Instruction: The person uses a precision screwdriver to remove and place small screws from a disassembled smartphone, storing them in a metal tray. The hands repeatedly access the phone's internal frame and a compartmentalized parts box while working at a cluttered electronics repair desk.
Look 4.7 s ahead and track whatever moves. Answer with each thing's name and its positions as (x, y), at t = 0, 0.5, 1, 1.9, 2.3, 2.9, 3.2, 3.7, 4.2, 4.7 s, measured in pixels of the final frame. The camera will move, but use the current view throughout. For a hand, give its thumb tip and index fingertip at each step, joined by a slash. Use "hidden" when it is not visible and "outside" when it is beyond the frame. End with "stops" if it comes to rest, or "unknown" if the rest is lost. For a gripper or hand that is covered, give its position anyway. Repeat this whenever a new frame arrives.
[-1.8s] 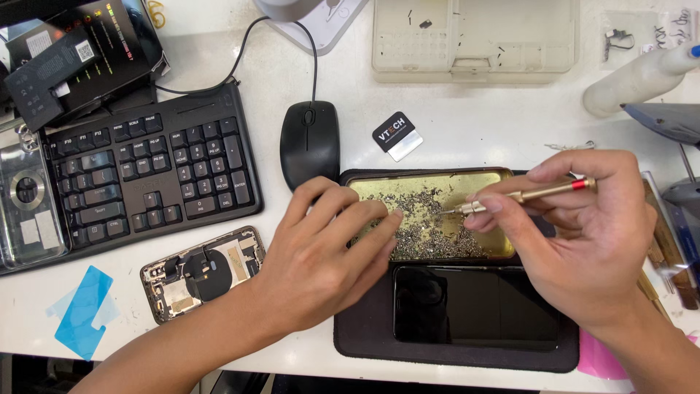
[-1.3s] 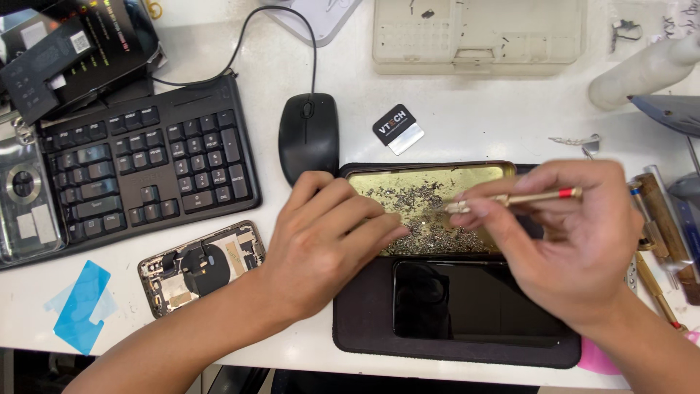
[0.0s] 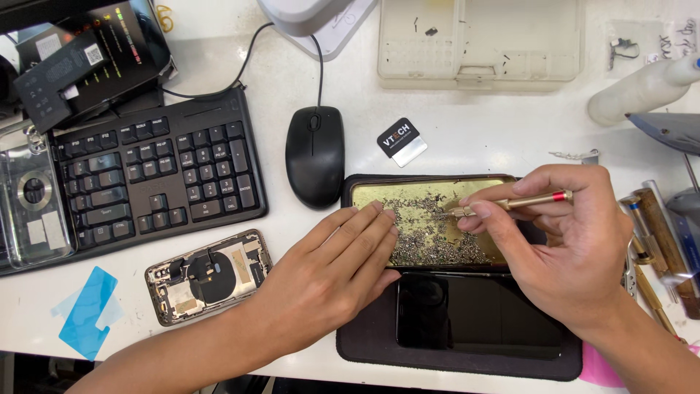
gold precision screwdriver with red band: (509, 204) (500, 206) (496, 208) (478, 205) (477, 206) (473, 207) (483, 203) (482, 202) (480, 204) (461, 219)
left hand: (388, 278)/(384, 231) (398, 301)/(383, 227) (389, 288)/(364, 228) (401, 325)/(368, 241) (382, 293)/(353, 218) (387, 279)/(362, 193) (393, 281)/(362, 199) (390, 289)/(369, 204) (372, 288)/(360, 219) (368, 300)/(366, 243)
right hand: (491, 202)/(525, 184) (482, 208)/(512, 186) (479, 209)/(509, 187) (473, 212)/(494, 193) (471, 213)/(490, 193) (465, 215)/(485, 194) (471, 208)/(494, 190) (471, 207)/(494, 189) (471, 212)/(495, 192) (459, 225)/(474, 208)

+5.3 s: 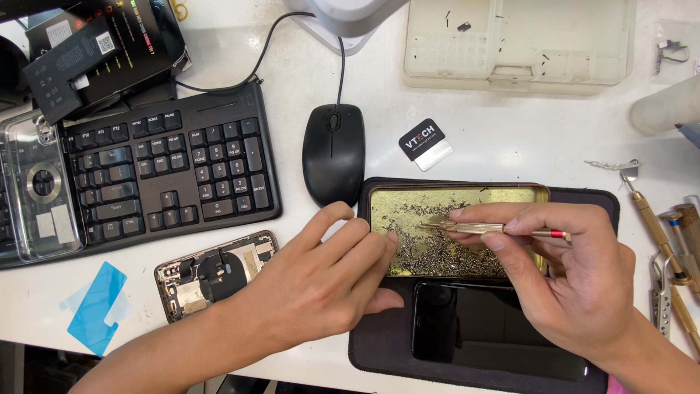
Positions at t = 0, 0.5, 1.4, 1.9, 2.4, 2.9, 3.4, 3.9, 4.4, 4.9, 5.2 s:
gold precision screwdriver with red band: (499, 229) (498, 229) (459, 244) (465, 242) (481, 232) (486, 238) (494, 227) (497, 230) (495, 231) (491, 241) (612, 240)
left hand: (391, 307)/(383, 246) (390, 307)/(382, 250) (365, 272)/(377, 243) (377, 267)/(384, 241) (404, 264)/(397, 244) (404, 260)/(403, 246) (416, 274)/(412, 258) (414, 277)/(412, 265) (415, 278)/(410, 268) (424, 282)/(425, 252) (455, 378)/(451, 306)
right hand: (496, 234)/(516, 214) (495, 234)/(515, 214) (460, 255)/(473, 237) (468, 249)/(477, 232) (489, 232)/(501, 212) (496, 233)/(509, 212) (506, 218)/(513, 193) (504, 222)/(512, 197) (502, 225)/(511, 200) (495, 237)/(508, 210) (632, 232)/(653, 185)

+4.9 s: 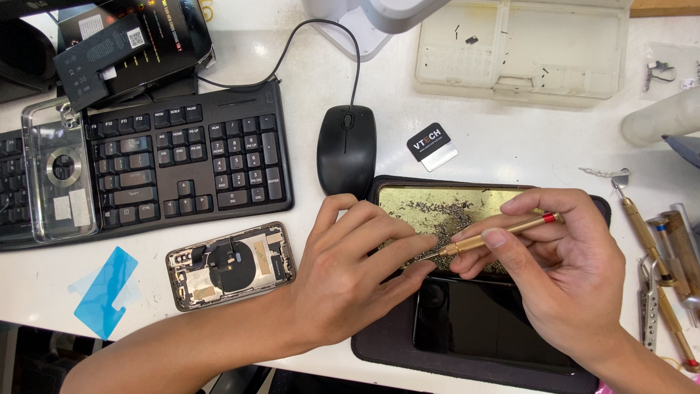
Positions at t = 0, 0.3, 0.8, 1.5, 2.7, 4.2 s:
gold precision screwdriver with red band: (492, 236) (604, 232) outside (597, 373) (499, 308) (486, 307)
black smartphone with loose screen: (495, 320) (495, 320) (509, 325) (510, 326) (488, 324) (477, 323)
left hand: (429, 272)/(432, 242) (455, 364)/(454, 293) (462, 369)/(507, 292) (489, 319)/(489, 284) (473, 308)/(478, 276) (473, 305)/(479, 273)
right hand: (496, 233)/(509, 208) (621, 224)/(640, 183) outside (606, 368)/(621, 348) (490, 309)/(509, 291) (490, 309)/(499, 295)

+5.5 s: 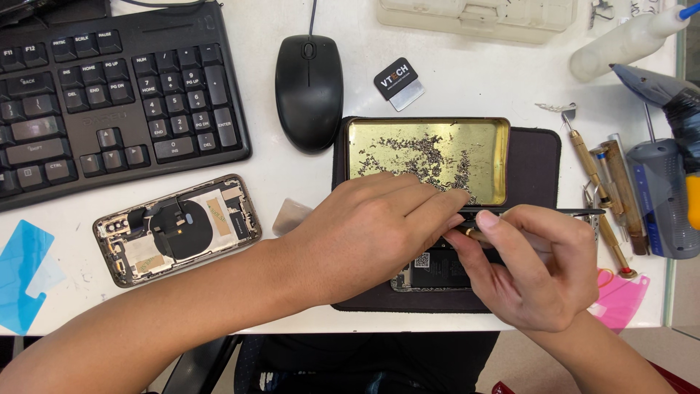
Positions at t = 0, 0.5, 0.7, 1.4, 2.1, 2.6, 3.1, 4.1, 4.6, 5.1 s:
gold precision screwdriver with red band: (470, 232) (498, 250) (537, 275) (567, 116) (506, 111) (445, 132) (440, 132) (464, 133) (471, 137) (474, 138)
black smartphone with loose screen: (454, 257) (465, 253) (470, 251) (471, 257) stops
left hand: (448, 234)/(461, 199) (458, 231)/(462, 199) (457, 231)/(459, 199) (419, 296)/(452, 249) (349, 163)/(353, 128) (343, 170)/(350, 134) (349, 178)/(355, 148) (379, 167)/(374, 161) (390, 178)/(387, 165) (390, 176)/(387, 169)
right hand: (461, 235)/(487, 216) (491, 250)/(543, 225) (540, 276)/(582, 243) (590, 101)/(625, 29) (510, 119)/(554, 58) (448, 137)/(464, 99) (441, 137)/(457, 100) (466, 136)/(489, 88) (472, 134)/(492, 91) (475, 135)/(498, 92)

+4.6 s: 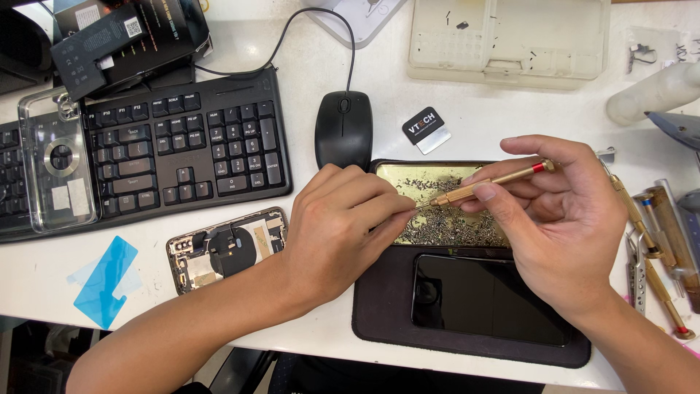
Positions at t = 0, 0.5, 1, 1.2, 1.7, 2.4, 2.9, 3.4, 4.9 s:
gold precision screwdriver with red band: (488, 185) (490, 186) (488, 187) (488, 188) (554, 188) outside (519, 323) (500, 290) (487, 282)
black smartphone with loose screen: (490, 299) (490, 299) (490, 299) (490, 299) (490, 299) (512, 305) (489, 306) (484, 302) (480, 302)
left hand: (410, 219)/(407, 208) (410, 218)/(406, 212) (412, 219)/(408, 211) (412, 220)/(408, 212) (437, 280)/(430, 216) (481, 330)/(479, 272) (455, 292)/(461, 264) (465, 276)/(465, 253) (458, 281)/(466, 252)
right hand: (489, 182)/(507, 144) (491, 183)/(512, 145) (488, 186)/(506, 148) (488, 188)/(507, 148) (573, 189)/(612, 142) outside/(697, 376) (507, 321)/(549, 320) (495, 289)/(530, 271) (475, 275)/(491, 266)

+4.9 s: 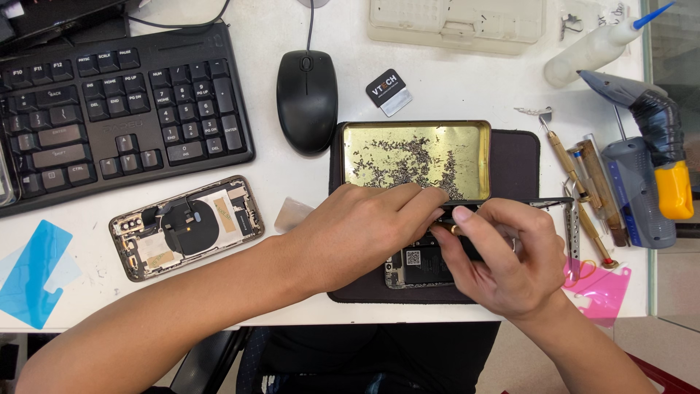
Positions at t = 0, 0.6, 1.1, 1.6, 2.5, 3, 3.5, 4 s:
gold precision screwdriver with red band: (455, 229) (457, 228) (557, 303) (566, 19) outside outside outside outside
black smartphone with loose screen: (448, 250) (448, 250) (461, 253) (472, 255) (462, 255) stops
left hand: (429, 230)/(435, 202) (430, 231)/(437, 201) (436, 236)/(439, 211) (437, 299)/(448, 235) (424, 310)/(447, 231) stops
right hand: (443, 227)/(459, 210) (445, 224)/(464, 209) (577, 290)/(584, 244) (539, 38)/outside outside outside outside outside

